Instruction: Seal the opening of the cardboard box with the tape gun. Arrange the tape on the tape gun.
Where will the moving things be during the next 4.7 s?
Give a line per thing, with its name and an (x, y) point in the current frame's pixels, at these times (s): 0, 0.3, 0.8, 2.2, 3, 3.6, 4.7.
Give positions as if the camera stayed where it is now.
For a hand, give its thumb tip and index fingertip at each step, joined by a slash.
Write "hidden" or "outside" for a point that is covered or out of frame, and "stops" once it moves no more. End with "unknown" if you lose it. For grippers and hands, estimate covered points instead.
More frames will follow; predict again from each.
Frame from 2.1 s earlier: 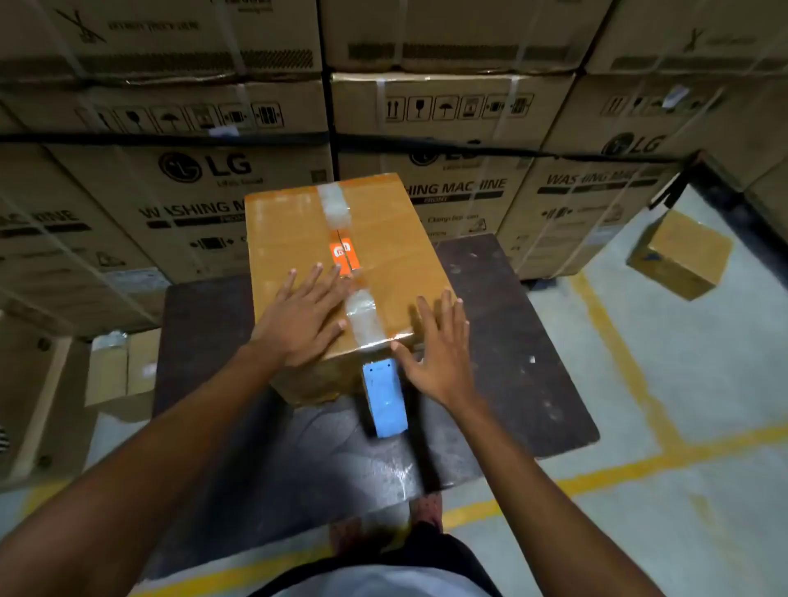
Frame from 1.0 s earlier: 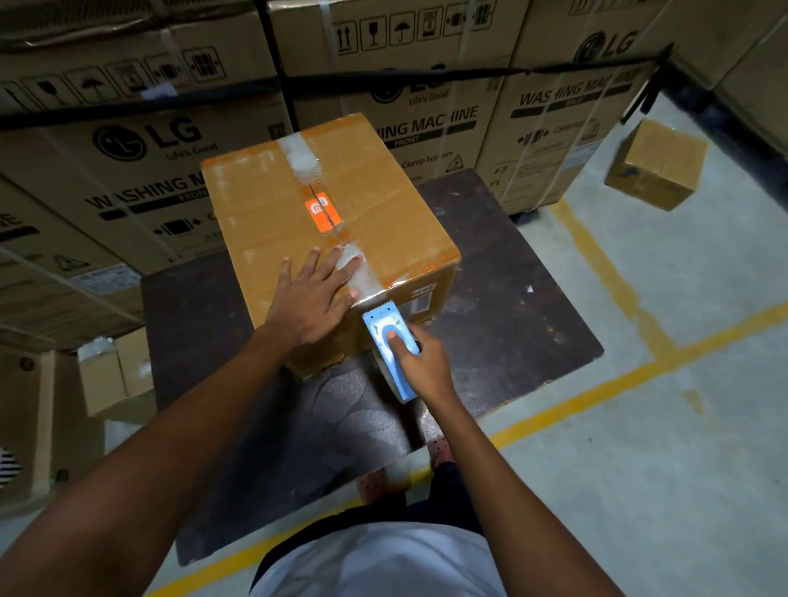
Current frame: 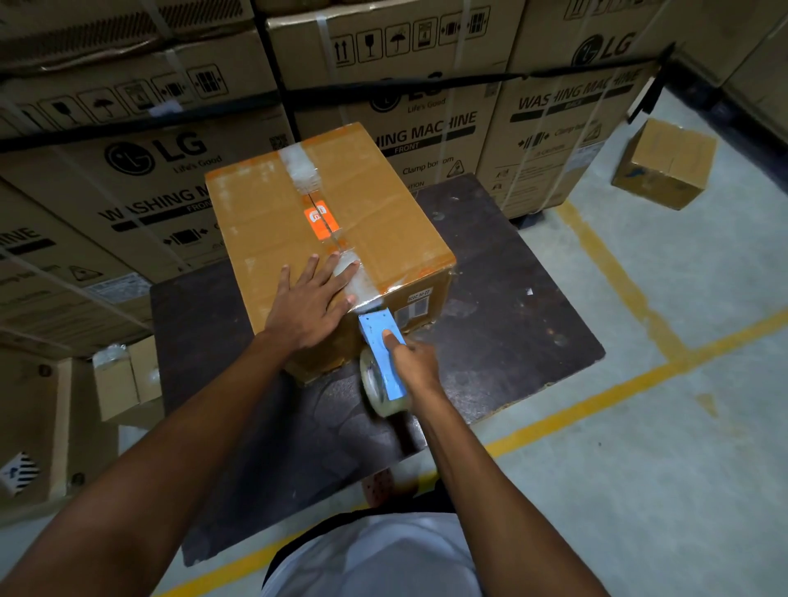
blue tape gun with clear tape roll: (383, 363) (399, 372) (410, 361) (368, 286) (357, 274) (348, 256) (357, 245)
left hand: (350, 294)/(353, 261) (362, 306)/(354, 261) (370, 307)/(354, 261) (331, 246)/(334, 228) (325, 237)/(324, 229) (308, 200)/(310, 200) (320, 197)/(321, 208)
right hand: (389, 338)/(386, 347) (404, 349)/(400, 346) (415, 341)/(415, 333) (375, 252)/(360, 276) (364, 240)/(342, 262) (353, 222)/(335, 242) (349, 198)/(347, 196)

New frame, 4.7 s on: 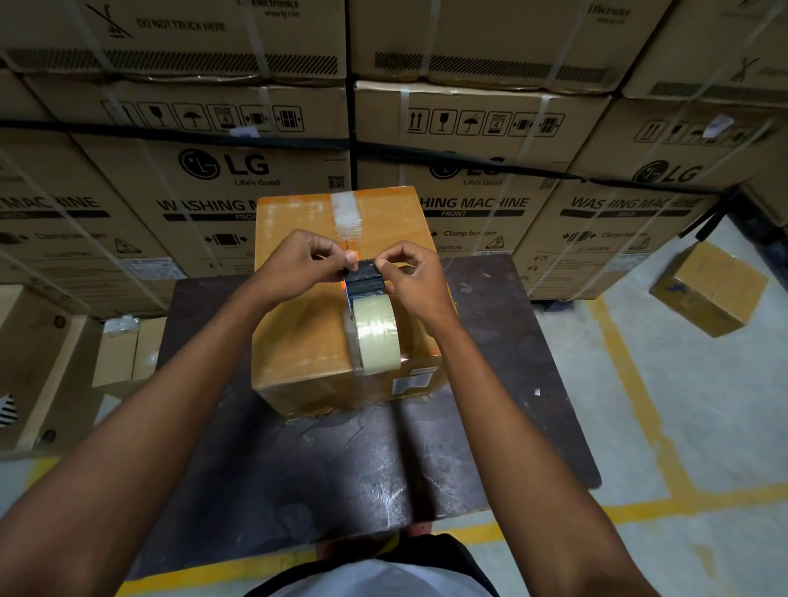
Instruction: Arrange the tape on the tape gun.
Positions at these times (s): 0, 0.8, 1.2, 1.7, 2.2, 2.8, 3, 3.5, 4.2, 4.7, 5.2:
blue tape gun with clear tape roll: (373, 319) (379, 317) (380, 315) (379, 313) (379, 316) (373, 310) (369, 307) (363, 313) (355, 309) (359, 311) (367, 310)
left hand: (353, 261)/(351, 270) (352, 262)/(354, 257) (366, 337)/(353, 303) (376, 324)/(383, 303) (383, 326)/(388, 316) (377, 321)/(375, 296) (374, 316)/(372, 294) (371, 340)/(371, 315) (319, 273)/(317, 261) (339, 252)/(341, 252) (351, 251)/(350, 253)
right hand: (380, 266)/(378, 266) (377, 259)/(377, 262) (379, 258)/(379, 262) (368, 256)/(373, 265) (365, 262)/(373, 263) (358, 245)/(368, 246) (348, 242)/(358, 242) (341, 239)/(350, 236) (338, 235)/(347, 229) (343, 240)/(353, 221) (358, 245)/(357, 221)

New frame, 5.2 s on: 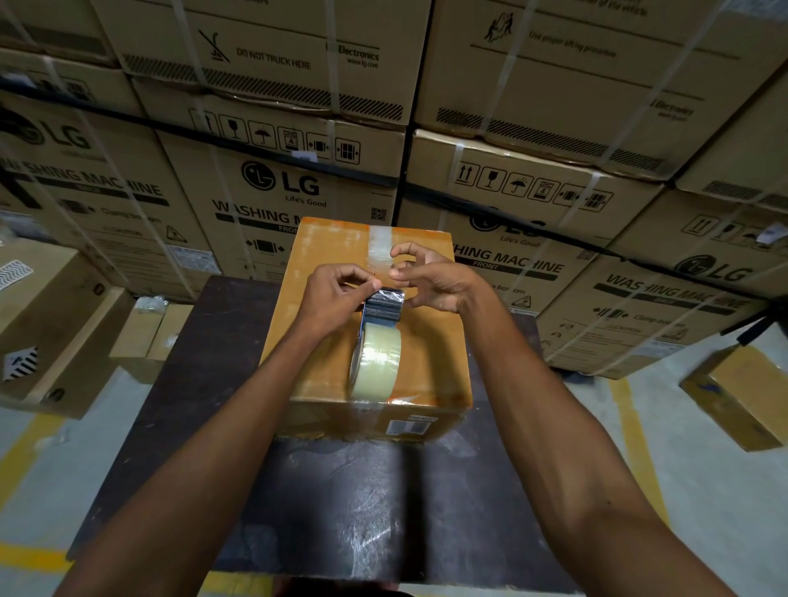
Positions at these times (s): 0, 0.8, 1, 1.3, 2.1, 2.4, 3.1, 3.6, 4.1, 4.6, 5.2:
left hand: (375, 285)/(374, 287) (372, 282)/(374, 283) (370, 280)/(372, 286) (372, 277)/(374, 278) (365, 278)/(369, 275) (368, 274)/(373, 271) (364, 275)/(376, 272) (377, 279)/(376, 272) (376, 276)/(370, 266) (375, 277)/(375, 273) (369, 274)/(372, 275)
right hand: (383, 282)/(388, 258) (395, 286)/(406, 273) (397, 285)/(405, 275) (394, 284)/(401, 277) (397, 285)/(396, 279) (397, 285)/(397, 278) (400, 286)/(399, 277) (400, 285)/(399, 277) (387, 269)/(389, 279) (395, 274)/(390, 280) (392, 274)/(390, 279)

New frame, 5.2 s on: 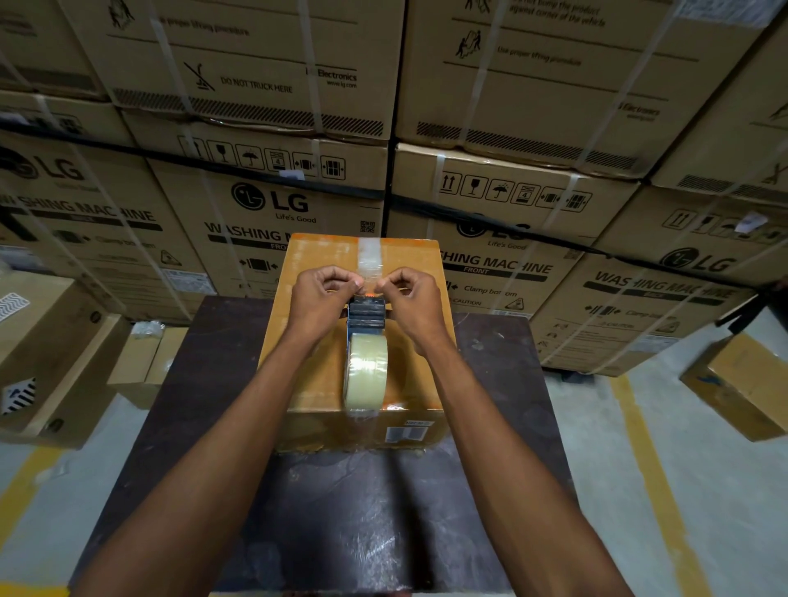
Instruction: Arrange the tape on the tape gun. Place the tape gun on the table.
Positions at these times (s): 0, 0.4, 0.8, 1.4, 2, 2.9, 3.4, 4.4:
blue tape gun with clear tape roll: (366, 356) (367, 354) (367, 356) (366, 353) (365, 354) (419, 338) (506, 355) (462, 398)
left hand: (357, 283)/(360, 284) (357, 282)/(358, 282) (358, 282)/(358, 283) (355, 280)/(357, 282) (353, 276)/(356, 279) (384, 290)/(390, 277) (466, 345)/(451, 312) (458, 351)/(445, 319)
right hand: (379, 282)/(377, 286) (385, 279)/(378, 287) (375, 280)/(372, 284) (381, 283)/(374, 285) (373, 327)/(384, 322) (434, 322)/(429, 318) (514, 339)/(506, 337) (477, 364)/(465, 386)

